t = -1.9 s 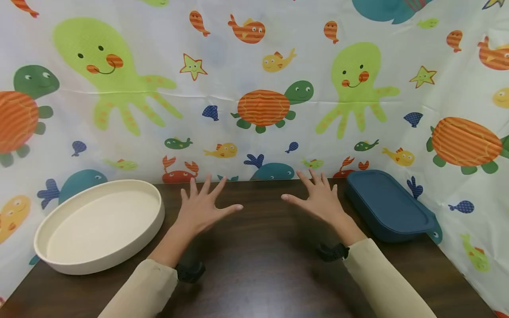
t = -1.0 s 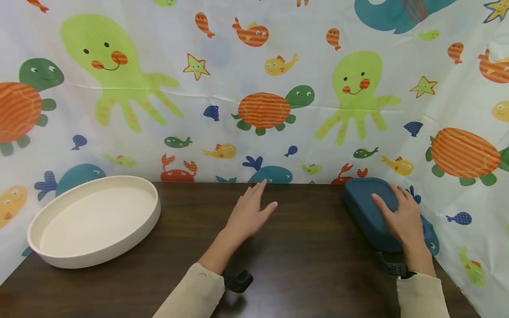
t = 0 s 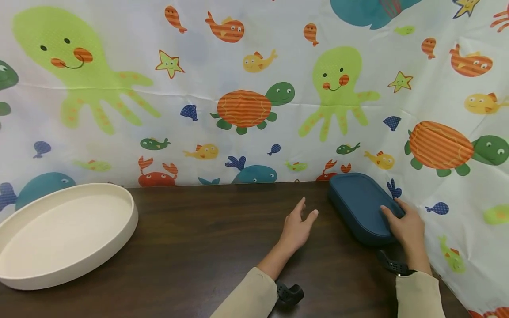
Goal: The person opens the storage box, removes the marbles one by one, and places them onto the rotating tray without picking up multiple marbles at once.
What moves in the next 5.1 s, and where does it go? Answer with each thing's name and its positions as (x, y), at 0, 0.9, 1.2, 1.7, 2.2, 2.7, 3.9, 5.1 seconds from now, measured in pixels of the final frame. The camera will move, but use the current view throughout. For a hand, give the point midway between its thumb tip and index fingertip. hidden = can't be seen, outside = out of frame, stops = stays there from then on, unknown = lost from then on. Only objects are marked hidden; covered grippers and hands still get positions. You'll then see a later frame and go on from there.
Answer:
blue storage box: (364, 215) (346, 208) (337, 207) (326, 207) (307, 210) (283, 214) (236, 216) (234, 213)
blue box lid: (366, 203) (347, 197) (337, 196) (327, 196) (307, 201) (283, 205) (235, 207) (232, 205)
left hand: (294, 201) (299, 203) (293, 199) (287, 200) (266, 206) (242, 212) (193, 215) (190, 212)
right hand: (372, 201) (356, 202) (346, 201) (333, 200) (314, 203) (290, 207) (247, 207) (210, 228)

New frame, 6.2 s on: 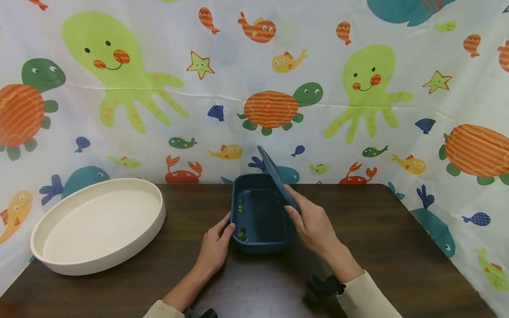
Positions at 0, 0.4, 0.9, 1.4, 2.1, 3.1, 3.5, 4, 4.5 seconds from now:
blue box lid: (278, 179) (306, 186) (311, 192) (315, 203) (316, 214) stops
right hand: (271, 195) (305, 187) (318, 183) (315, 198) (319, 219) (316, 220) (302, 208) (274, 210) (274, 214)

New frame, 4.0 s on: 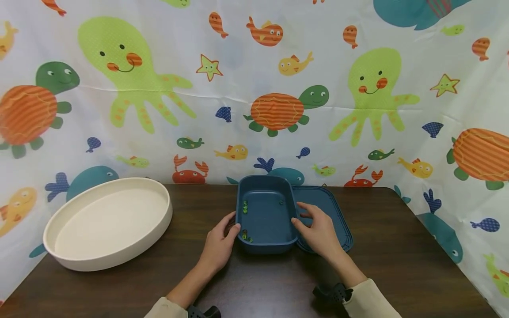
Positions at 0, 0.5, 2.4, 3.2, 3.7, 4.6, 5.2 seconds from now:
blue storage box: (266, 215) (267, 214) (267, 215) (267, 215) (271, 214) (281, 213) (280, 211)
round cream rotating tray: (108, 223) (108, 223) (110, 223) (147, 222) (165, 221) (197, 220) (199, 218)
left hand: (224, 215) (223, 214) (40, 227) (83, 215) (105, 210) (139, 205) (142, 202)
right hand: (278, 210) (279, 214) (278, 215) (279, 214) (282, 212) (293, 210) (274, 212)

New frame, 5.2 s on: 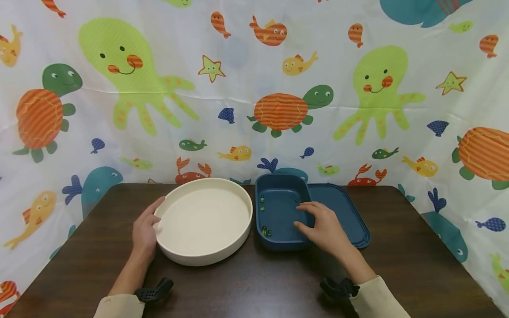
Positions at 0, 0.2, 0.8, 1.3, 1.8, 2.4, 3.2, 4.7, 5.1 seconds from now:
amber glass marble: hidden hidden hidden hidden hidden hidden hidden (255, 212) (230, 205)
right hand: (280, 214) (269, 218) (253, 227) (247, 226) (248, 225) (248, 223) (254, 227) (240, 213) (215, 206)

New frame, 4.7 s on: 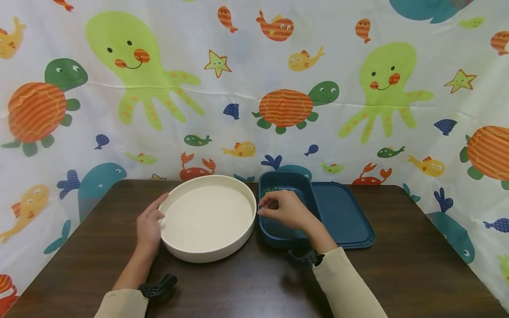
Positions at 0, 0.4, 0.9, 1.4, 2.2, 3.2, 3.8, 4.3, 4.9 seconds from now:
amber glass marble: (259, 209) (230, 200) (211, 199) (204, 213) (205, 220) (186, 228) stops
reddish glass marble: hidden hidden hidden hidden hidden hidden (275, 226) (268, 228) (268, 217)
right hand: (243, 210) (218, 203) (200, 200) (193, 213) (194, 219) (256, 204) (254, 223) (250, 229) (252, 218)

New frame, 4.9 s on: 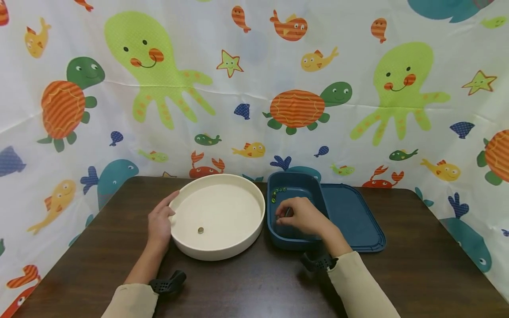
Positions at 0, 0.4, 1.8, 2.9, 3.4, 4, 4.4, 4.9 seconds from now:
reddish glass marble: (278, 218) (273, 209) (218, 211) (205, 219) stops
dark glass marble: hidden hidden hidden hidden hidden (293, 233) (285, 233) (277, 230)
right hand: (261, 218) (256, 211) (205, 210) (215, 201) (252, 194) (274, 232) (266, 234) (261, 232)

